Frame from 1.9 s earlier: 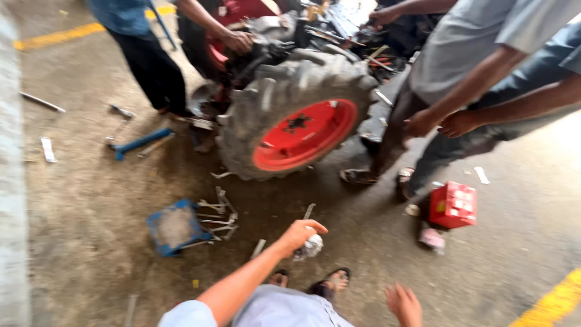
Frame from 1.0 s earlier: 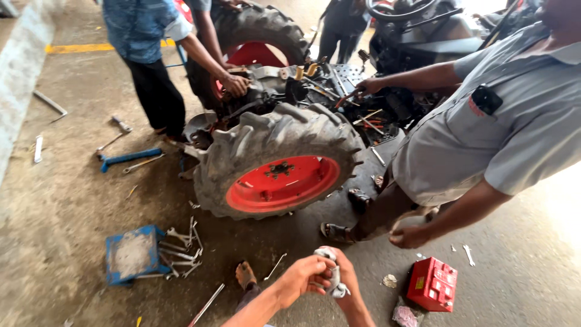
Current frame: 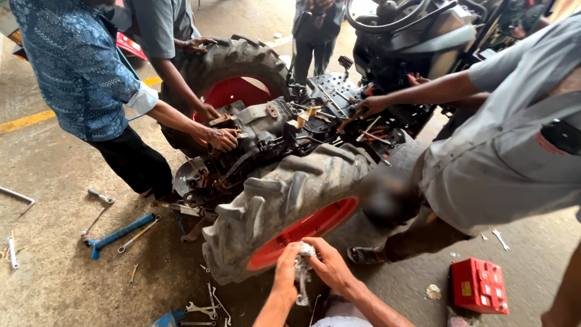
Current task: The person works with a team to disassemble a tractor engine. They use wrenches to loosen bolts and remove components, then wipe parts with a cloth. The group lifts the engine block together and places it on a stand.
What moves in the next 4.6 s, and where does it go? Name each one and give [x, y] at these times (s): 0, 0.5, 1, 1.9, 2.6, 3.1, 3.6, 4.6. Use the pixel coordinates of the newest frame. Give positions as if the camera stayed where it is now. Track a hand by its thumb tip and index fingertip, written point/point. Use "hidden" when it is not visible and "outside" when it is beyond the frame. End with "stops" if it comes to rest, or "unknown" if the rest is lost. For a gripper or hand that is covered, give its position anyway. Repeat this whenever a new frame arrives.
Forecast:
crumpled white-grey cloth rag: [302, 265] [287, 185] [280, 126] [275, 76] [263, 114] [273, 131] [266, 130] [285, 168]
left hand: [297, 245]/[302, 246] [281, 174]/[280, 177] [279, 121]/[275, 122] [275, 74]/[273, 70] [267, 116]/[265, 108] [273, 127]/[268, 113] [266, 118]/[264, 115] [279, 158]/[276, 164]
right hand: [308, 254]/[305, 240] [301, 155]/[298, 151] [290, 150]/[288, 147] [371, 105]/[363, 104] [377, 104]/[369, 91] [293, 184]/[291, 179] [284, 158]/[286, 155] [284, 154]/[282, 153]

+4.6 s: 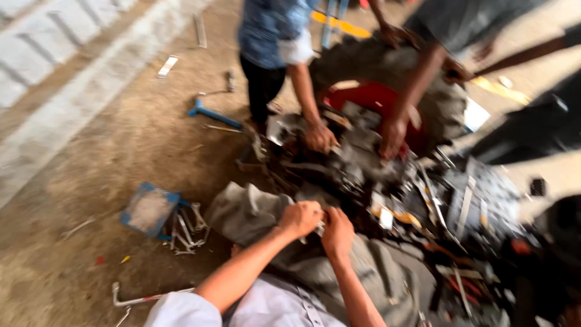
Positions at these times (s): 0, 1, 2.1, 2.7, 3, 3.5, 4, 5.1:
crumpled white-grey cloth rag: [317, 225] [319, 220] [327, 251] [347, 261] [347, 246] [350, 246] [352, 242] [357, 245]
left hand: [321, 211]/[315, 212] [328, 203]/[323, 205] [339, 239]/[338, 239] [362, 256]/[358, 254] [360, 234]/[359, 231] [359, 232]/[357, 228] [362, 230]/[359, 228] [361, 226]/[358, 226]
right hand: [326, 216]/[326, 213] [330, 216]/[334, 213] outside outside outside [375, 231]/[377, 220] [381, 229]/[380, 225] [383, 230]/[384, 229]

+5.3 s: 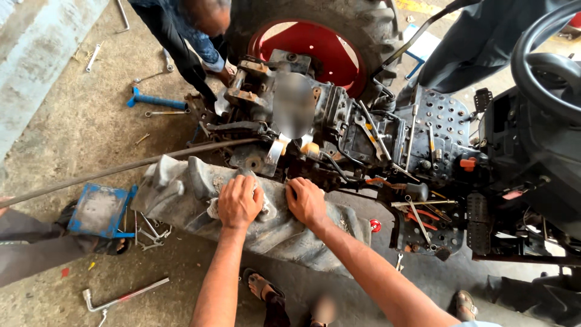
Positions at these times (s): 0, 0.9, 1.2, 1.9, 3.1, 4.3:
crumpled white-grey cloth rag: [253, 205] [250, 205] [254, 205] [255, 202] [255, 203] [254, 218]
left hand: [257, 184]/[252, 186] [255, 183]/[252, 185] [257, 188]/[256, 187] [261, 185]/[259, 182] [261, 188]/[259, 186] [246, 203]/[244, 202]
right hand: [288, 187]/[290, 187] [320, 170]/[316, 167] [328, 157]/[348, 142] [327, 157]/[344, 156] [333, 152]/[341, 151] [338, 143]/[339, 148]

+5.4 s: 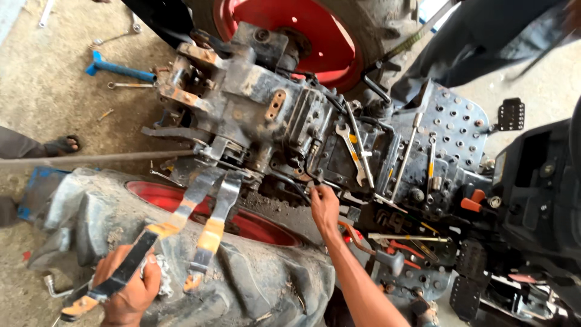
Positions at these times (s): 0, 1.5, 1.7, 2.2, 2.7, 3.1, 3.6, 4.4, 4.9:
crumpled white-grey cloth rag: [158, 275] [161, 279] [160, 279] [164, 271] [156, 262] [155, 263] [156, 263] [153, 263] [148, 263]
left hand: [150, 255]/[146, 251] [151, 256]/[146, 256] [152, 260]/[148, 258] [155, 256]/[155, 251] [142, 253]/[143, 254] [141, 248]/[141, 252] [142, 250]/[141, 252] [137, 255]/[139, 255] [135, 249]/[135, 255]
right hand: [312, 188]/[313, 187] [308, 166]/[319, 159] [308, 167]/[312, 164] [316, 175]/[316, 166] [315, 185]/[314, 170] [314, 187]/[314, 171] [314, 186]/[316, 170] [319, 185]/[324, 165] [310, 237]/[311, 219]

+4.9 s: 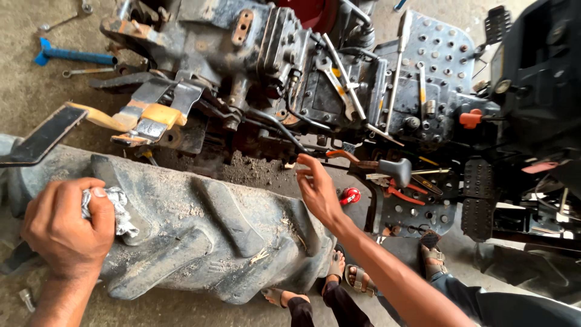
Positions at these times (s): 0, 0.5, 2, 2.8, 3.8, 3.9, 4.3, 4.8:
crumpled white-grey cloth rag: [112, 210] [189, 204] [253, 199] [252, 199] [340, 163] [361, 130] [420, 101] [398, 83]
left hand: [92, 191]/[94, 201] [166, 187]/[171, 179] [275, 178]/[274, 180] [274, 178]/[272, 181] [321, 138]/[332, 129] [356, 126]/[353, 110] [352, 112]/[340, 109] [325, 93]/[321, 91]
right hand: [299, 174]/[297, 156] [341, 164]/[355, 151] [349, 174]/[349, 163] [347, 173]/[350, 164] [356, 157]/[342, 134] [365, 130]/[353, 118] [421, 69]/[416, 77] [396, 85]/[400, 61]

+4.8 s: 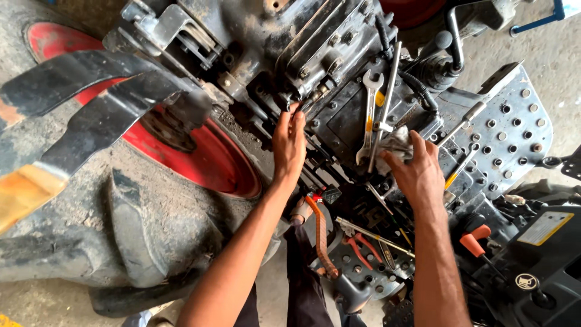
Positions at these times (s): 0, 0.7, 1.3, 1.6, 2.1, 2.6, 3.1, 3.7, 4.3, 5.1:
right hand: [385, 156]/[412, 132] [340, 96]/[330, 91] [325, 88]/[321, 92] [322, 85]/[334, 91] [330, 104]/[336, 107] [323, 93]/[328, 94] [326, 91]/[330, 97] [336, 95]/[337, 98] [329, 94]/[338, 97] [328, 91]/[340, 98]

